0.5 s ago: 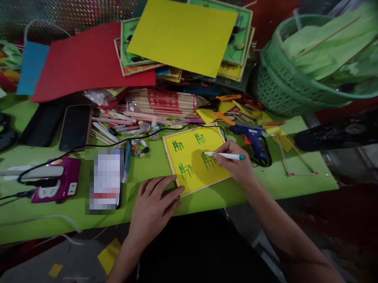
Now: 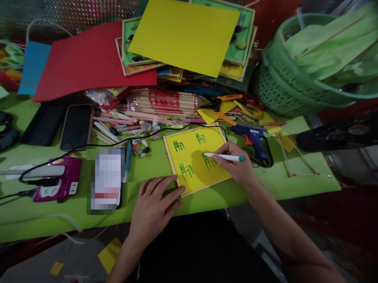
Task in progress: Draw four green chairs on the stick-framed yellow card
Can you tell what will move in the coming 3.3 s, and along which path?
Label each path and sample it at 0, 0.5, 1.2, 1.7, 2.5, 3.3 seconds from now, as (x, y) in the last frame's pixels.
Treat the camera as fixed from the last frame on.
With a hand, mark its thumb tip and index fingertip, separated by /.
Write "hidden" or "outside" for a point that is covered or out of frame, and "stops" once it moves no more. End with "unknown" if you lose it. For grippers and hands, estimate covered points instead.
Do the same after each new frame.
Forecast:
white marker with green end: (226, 156) (231, 156) (263, 161) (251, 168) (256, 166) (253, 165)
left hand: (176, 197)/(184, 189) (176, 197)/(184, 188) (173, 192)/(177, 184) (173, 188)/(174, 174) (170, 186)/(171, 177) (170, 189)/(172, 181)
right hand: (213, 157)/(218, 157) (218, 155)/(223, 154) (255, 155)/(254, 154) (241, 166)/(238, 161) (254, 163)/(244, 161) (256, 160)/(241, 159)

